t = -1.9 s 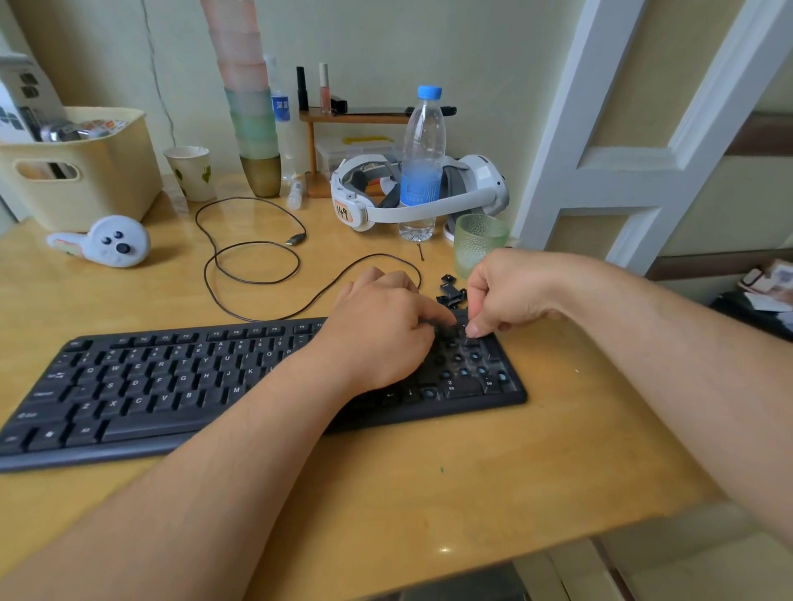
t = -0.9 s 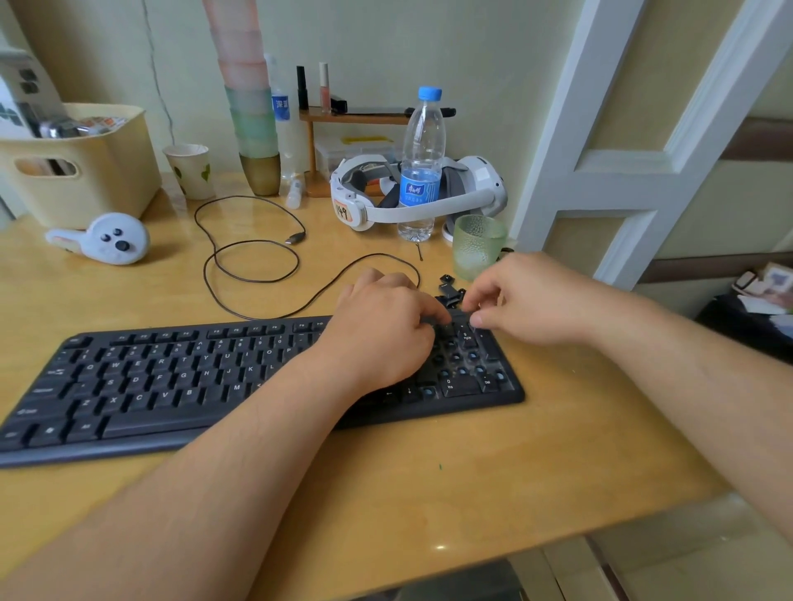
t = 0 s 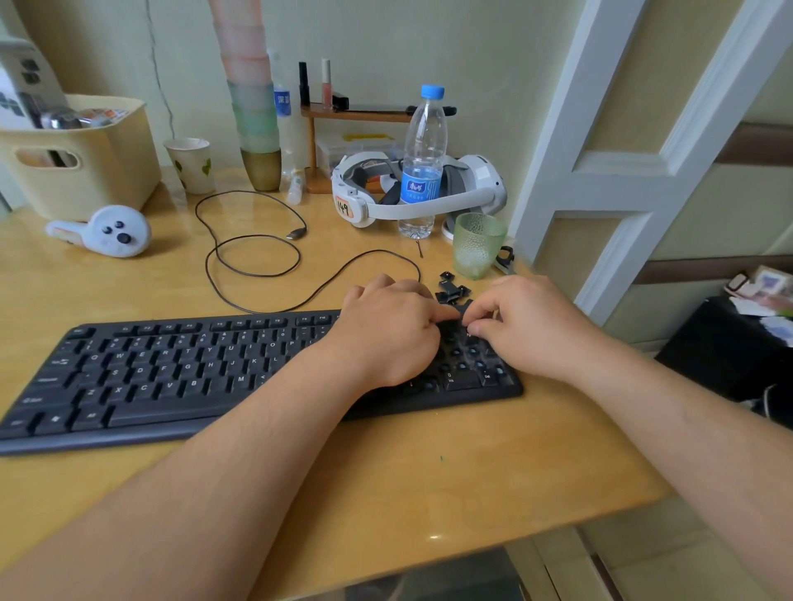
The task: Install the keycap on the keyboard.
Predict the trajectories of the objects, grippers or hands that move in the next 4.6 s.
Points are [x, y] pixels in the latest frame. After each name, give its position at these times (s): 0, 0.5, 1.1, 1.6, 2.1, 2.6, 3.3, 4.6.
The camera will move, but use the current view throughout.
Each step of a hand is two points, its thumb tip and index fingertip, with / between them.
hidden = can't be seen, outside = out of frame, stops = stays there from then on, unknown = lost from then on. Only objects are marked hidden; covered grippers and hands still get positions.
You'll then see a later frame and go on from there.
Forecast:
black keycap: [468, 328] [465, 298] [474, 308] [472, 300] [464, 293] [474, 322] [469, 332] [468, 332]
left hand: [426, 316]/[467, 303] [451, 306]/[454, 308] [460, 304]/[460, 313] [461, 298]/[463, 318] [456, 287]/[446, 320] [407, 243]/[410, 270] [416, 254]/[411, 283] [425, 295]/[433, 297]
right hand: [469, 320]/[459, 325] [472, 303]/[461, 287] [477, 318]/[466, 295] [474, 306]/[470, 284] [464, 310]/[459, 286] [467, 332]/[463, 322] [465, 340]/[464, 328] [464, 342]/[465, 329]

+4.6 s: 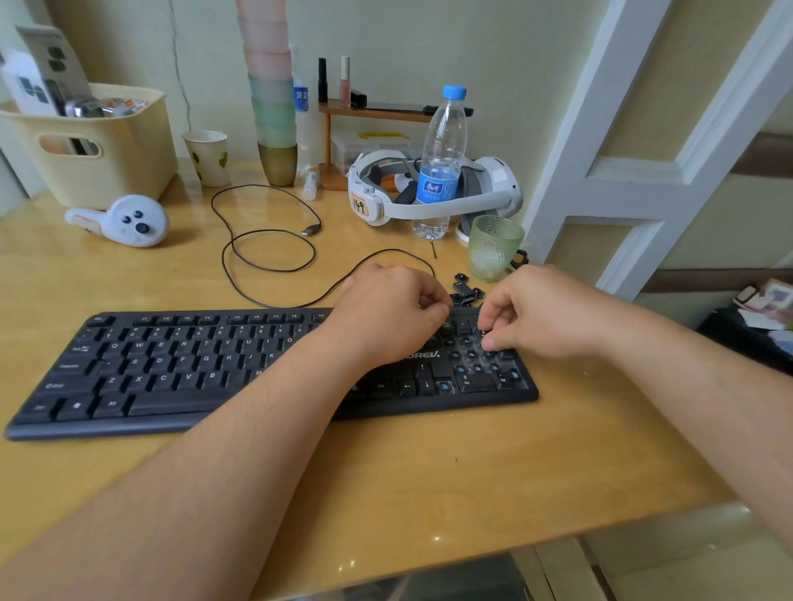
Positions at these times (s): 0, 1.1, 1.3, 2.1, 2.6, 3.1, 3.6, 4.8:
black keycap: [483, 335] hidden hidden [502, 362] [502, 375] [500, 379] [502, 369] [502, 369]
left hand: [443, 296]/[450, 299] [443, 297]/[451, 301] [444, 299]/[451, 301] [466, 331]/[500, 337] [470, 346]/[504, 357] [464, 345]/[505, 360] [454, 334]/[499, 342] [452, 336]/[491, 339]
right hand: [480, 345]/[480, 332] [495, 365]/[493, 359] [496, 364]/[492, 359] [502, 356]/[510, 359] [506, 400]/[505, 367] [503, 401]/[501, 373] [503, 402]/[506, 358] [497, 402]/[497, 359]

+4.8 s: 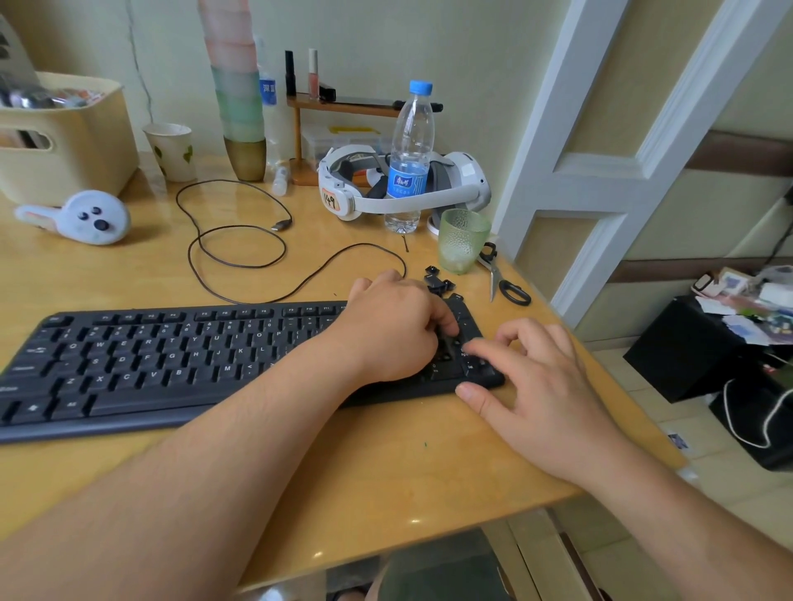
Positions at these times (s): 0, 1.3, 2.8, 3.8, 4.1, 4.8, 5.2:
black keycap: hidden hidden [421, 272] [421, 324] [418, 320] [420, 327] [420, 330]
left hand: [421, 326]/[459, 328] [386, 291]/[407, 289] [419, 275]/[415, 275] [394, 292]/[402, 282] [399, 294]/[409, 282] [403, 296]/[412, 279] [404, 298]/[412, 281]
right hand: [464, 388]/[465, 347] [460, 299]/[445, 298] [423, 285]/[416, 263] [420, 334]/[423, 329] [413, 322]/[422, 328] [413, 320]/[422, 318] [413, 322]/[426, 314]

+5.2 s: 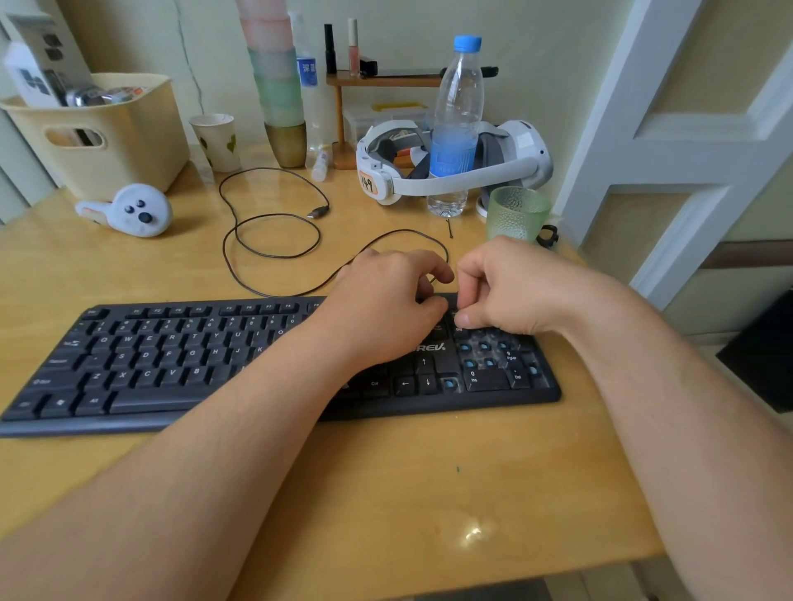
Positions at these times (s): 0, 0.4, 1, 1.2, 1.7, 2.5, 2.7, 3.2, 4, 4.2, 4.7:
left hand: [440, 293]/[451, 272] [422, 291]/[465, 299] [424, 292]/[464, 303] [416, 292]/[460, 305] [415, 294]/[458, 294] [414, 295]/[456, 289] [416, 299]/[452, 293] [416, 297]/[451, 297] [407, 296]/[453, 293] stops
right hand: [452, 320]/[467, 312] [466, 303]/[473, 292] [447, 325]/[470, 316] [458, 312]/[483, 308] [449, 310]/[478, 307] [450, 342]/[450, 318] [450, 339]/[452, 323] [454, 331]/[446, 319] [454, 335]/[450, 322] [454, 334]/[452, 327] [457, 328]/[451, 326]

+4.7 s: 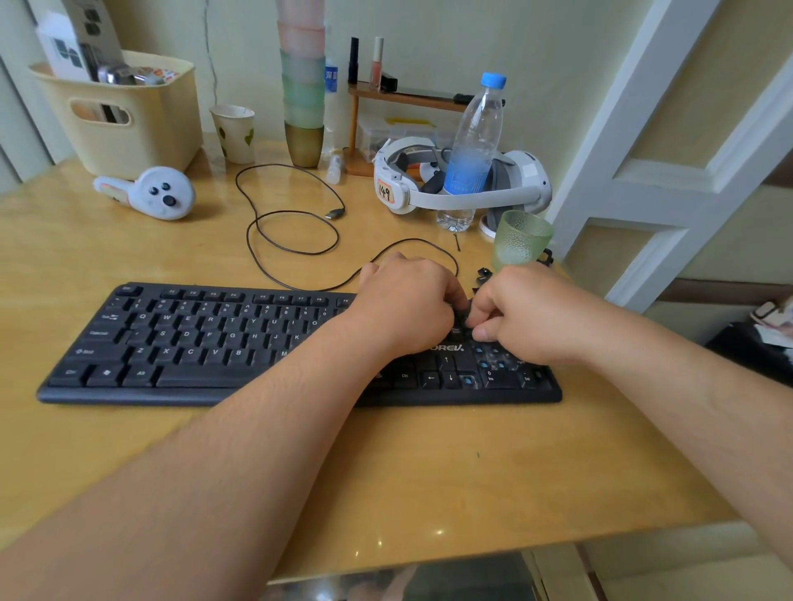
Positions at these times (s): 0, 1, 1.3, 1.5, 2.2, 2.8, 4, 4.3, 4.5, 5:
black keycap: hidden hidden hidden hidden [462, 277] [462, 254] [467, 265] [470, 265] [475, 270] [488, 349]
left hand: [433, 301]/[471, 302] [437, 301]/[473, 299] [437, 300]/[477, 301] [454, 312]/[489, 325] [429, 277]/[458, 269] [474, 263]/[457, 240] [471, 288]/[452, 271] [464, 266]/[454, 258] [471, 270]/[457, 251] [456, 288]/[468, 269]
right hand: [473, 333]/[466, 330] [465, 333]/[486, 320] [475, 315]/[495, 308] [505, 263]/[498, 261] [463, 266]/[448, 266] [474, 255]/[454, 241] [467, 276]/[462, 247] [473, 275]/[469, 247] [479, 281]/[469, 266] [485, 357]/[482, 346]

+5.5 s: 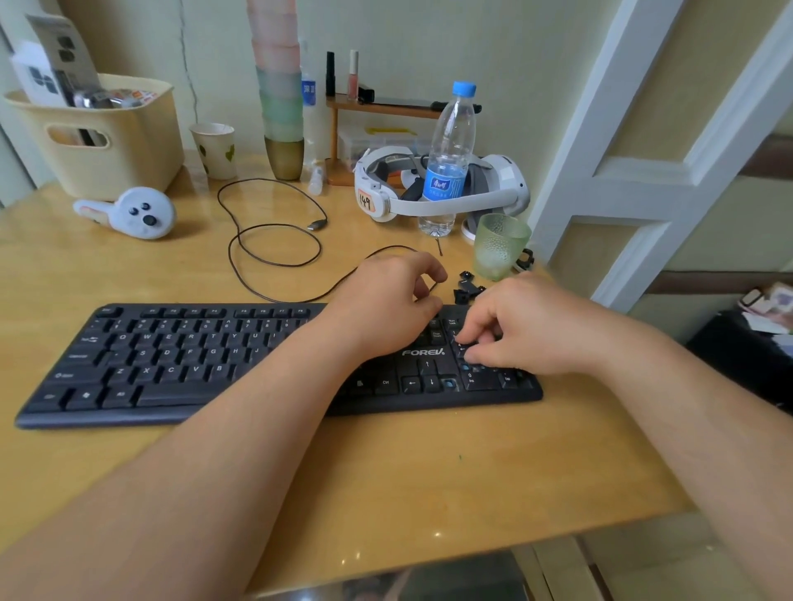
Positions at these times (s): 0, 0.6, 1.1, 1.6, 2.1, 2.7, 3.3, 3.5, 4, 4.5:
left hand: [439, 296]/[444, 276] [444, 303]/[450, 280] [445, 304]/[452, 282] [445, 307]/[447, 284] [459, 316]/[448, 288] [453, 310]/[444, 295] [446, 305]/[452, 301] [464, 314]/[457, 301] [462, 312]/[456, 298] [442, 303]/[456, 301]
right hand: [463, 354]/[457, 345] [458, 344]/[457, 347] [459, 344]/[462, 341] [454, 343]/[464, 327] [458, 347]/[468, 330] [460, 348]/[465, 331] [463, 373]/[450, 345] [460, 390]/[452, 345] [461, 387]/[457, 347] [473, 349]/[449, 340]

